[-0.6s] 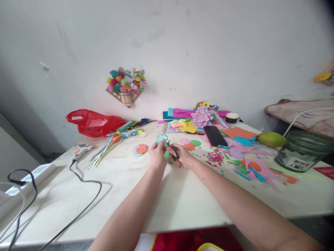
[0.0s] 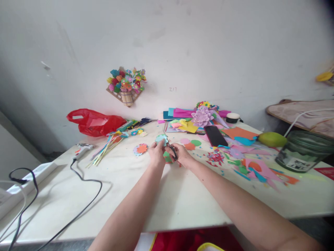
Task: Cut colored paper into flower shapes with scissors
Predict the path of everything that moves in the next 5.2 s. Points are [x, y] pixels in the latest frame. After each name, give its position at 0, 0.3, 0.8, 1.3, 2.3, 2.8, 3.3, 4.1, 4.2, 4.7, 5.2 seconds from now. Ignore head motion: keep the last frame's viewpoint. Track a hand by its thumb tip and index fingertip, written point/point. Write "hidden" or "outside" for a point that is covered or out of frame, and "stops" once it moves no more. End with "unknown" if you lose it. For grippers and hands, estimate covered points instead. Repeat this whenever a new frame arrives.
left hand: [165, 140]/[163, 140] [165, 139]/[162, 140] [165, 140]/[163, 140] [165, 140]/[163, 141] [162, 141]/[161, 139] [163, 141]/[161, 140] [161, 141]/[161, 139] [158, 141]/[157, 140] stops

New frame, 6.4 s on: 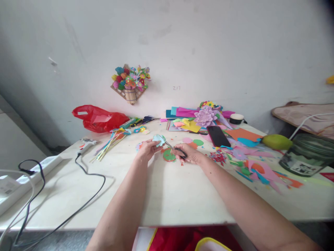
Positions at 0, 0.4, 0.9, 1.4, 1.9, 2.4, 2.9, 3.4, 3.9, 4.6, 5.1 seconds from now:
light blue paper flower: [159, 140] [159, 140] [159, 140] [159, 140] [160, 140] [161, 140] [161, 141] [164, 143] [165, 141] stops
left hand: [159, 142]/[159, 140] [159, 143]/[159, 141] [159, 143]/[159, 141] [159, 142]/[159, 141] [160, 142]/[160, 140] [160, 142]/[160, 140] [160, 142]/[160, 140] [162, 143]/[161, 142] [164, 141]/[161, 141] stops
right hand: [170, 153]/[173, 154] [171, 153]/[173, 155] [172, 153]/[173, 156] [171, 153]/[173, 155] [171, 154]/[173, 154] [171, 153]/[173, 154] [172, 153]/[173, 153] [170, 152]/[173, 152] [169, 149]/[173, 152] [169, 147]/[171, 150] [168, 146]/[172, 150]

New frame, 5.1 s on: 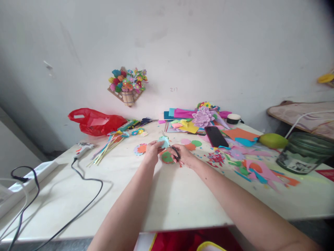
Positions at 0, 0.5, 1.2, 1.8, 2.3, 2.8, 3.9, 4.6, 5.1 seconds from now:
light blue paper flower: [164, 142] [163, 142] [161, 144] [161, 144] [160, 144] [158, 144] stops
left hand: [164, 142]/[162, 144] [162, 143]/[161, 143] [161, 144]/[159, 144] [159, 144]/[158, 144] [159, 144]/[156, 145] [157, 143]/[156, 143] stops
right hand: [166, 148]/[170, 152] [165, 152]/[170, 153] stops

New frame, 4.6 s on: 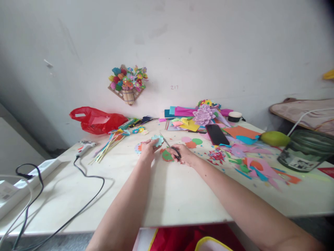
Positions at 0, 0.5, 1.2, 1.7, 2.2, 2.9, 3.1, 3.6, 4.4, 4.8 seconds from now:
black-handled scissors: [171, 148] [171, 148] [170, 148] [171, 148] [171, 148] [171, 147] [169, 146] [165, 143] [167, 145] [168, 145]

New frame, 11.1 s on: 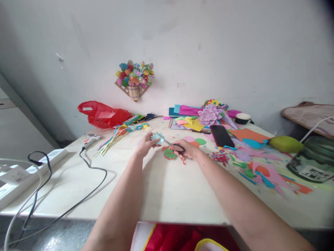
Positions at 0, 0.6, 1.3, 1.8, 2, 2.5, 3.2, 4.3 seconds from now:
light blue paper flower: [157, 137] [158, 138] [158, 138] [158, 137] [158, 138] [159, 136] [160, 137] [163, 136]

